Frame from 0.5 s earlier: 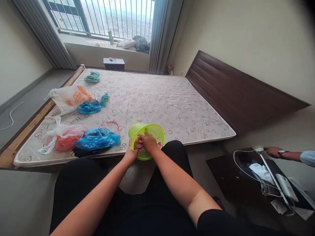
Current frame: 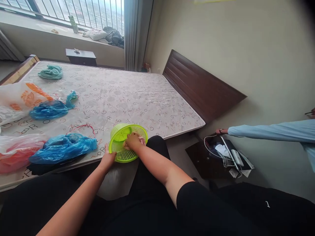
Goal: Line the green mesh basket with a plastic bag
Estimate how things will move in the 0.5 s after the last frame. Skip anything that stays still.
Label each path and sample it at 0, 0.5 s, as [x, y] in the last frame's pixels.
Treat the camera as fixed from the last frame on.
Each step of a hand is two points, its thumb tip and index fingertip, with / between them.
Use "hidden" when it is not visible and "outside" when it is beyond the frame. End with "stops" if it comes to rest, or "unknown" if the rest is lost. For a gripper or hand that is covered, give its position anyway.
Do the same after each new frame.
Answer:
pink cloth: [141, 140] [128, 145]

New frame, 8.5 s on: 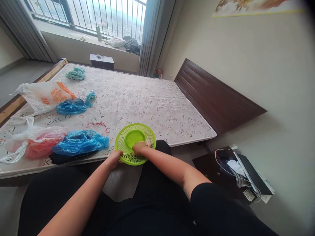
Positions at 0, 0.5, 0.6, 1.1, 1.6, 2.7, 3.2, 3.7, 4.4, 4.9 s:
green mesh basket: [135, 142] [136, 143] [137, 143] [134, 141] [132, 139] hidden [135, 142] [138, 146] [133, 132] [133, 129]
pink cloth: [147, 143] [134, 141] [134, 141] [129, 148] [128, 142] [127, 148] [130, 150] [131, 139] [133, 136] [130, 135]
left hand: [125, 155]/[125, 148] [128, 155]/[129, 150] [130, 155]/[131, 152] [126, 153]/[126, 150] [124, 153]/[125, 149] unknown
right hand: [129, 141]/[131, 140] [138, 132]/[136, 130] [134, 133]/[133, 131] [129, 144]/[127, 144] [131, 139]/[129, 138] [127, 149]/[125, 145] [124, 147]/[122, 144] [132, 132]/[132, 132] [135, 127]/[132, 131] [133, 128]/[127, 128]

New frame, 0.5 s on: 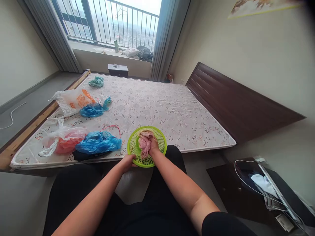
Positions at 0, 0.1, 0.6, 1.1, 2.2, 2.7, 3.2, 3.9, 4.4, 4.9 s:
green mesh basket: [147, 146] [148, 146] [145, 144] [143, 141] hidden [145, 145] [149, 149] [144, 135] [144, 132] [144, 132]
pink cloth: [145, 144] [144, 144] [140, 151] [139, 145] [137, 151] [140, 153] [142, 142] [144, 139] [141, 138] [124, 136]
right hand: [148, 135]/[147, 133] [145, 136]/[144, 134] [140, 147]/[138, 147] [142, 142]/[140, 140] [138, 151]/[136, 147] [135, 150]/[134, 146] [143, 135]/[143, 135] [146, 130]/[143, 134] [145, 131]/[138, 131] [130, 148]/[126, 138]

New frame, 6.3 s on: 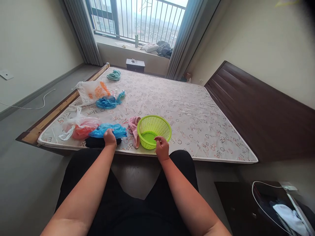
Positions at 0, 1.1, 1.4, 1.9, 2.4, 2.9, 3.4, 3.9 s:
blue plastic bag with red drawstring: [108, 131] [143, 139] [143, 142] [146, 137] [147, 140] [147, 138] [153, 146] [151, 150]
left hand: [113, 129]/[113, 132] [127, 121]/[127, 124] [131, 120]/[135, 122] [149, 134]/[142, 122] [134, 126]/[133, 122] [121, 121]/[121, 118] unknown
right hand: [158, 140]/[155, 139] [163, 132]/[161, 133] [157, 138]/[160, 129] [150, 135]/[152, 134] [173, 127]/[174, 127] [174, 133]/[175, 131] [178, 132]/[179, 128] [156, 141]/[154, 139]

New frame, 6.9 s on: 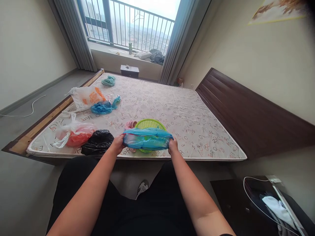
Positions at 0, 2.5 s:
green mesh basket: [150, 134] [147, 160]
blue plastic bag with red drawstring: [147, 140] [146, 159]
left hand: [128, 133]/[128, 133] [135, 138]/[134, 139]

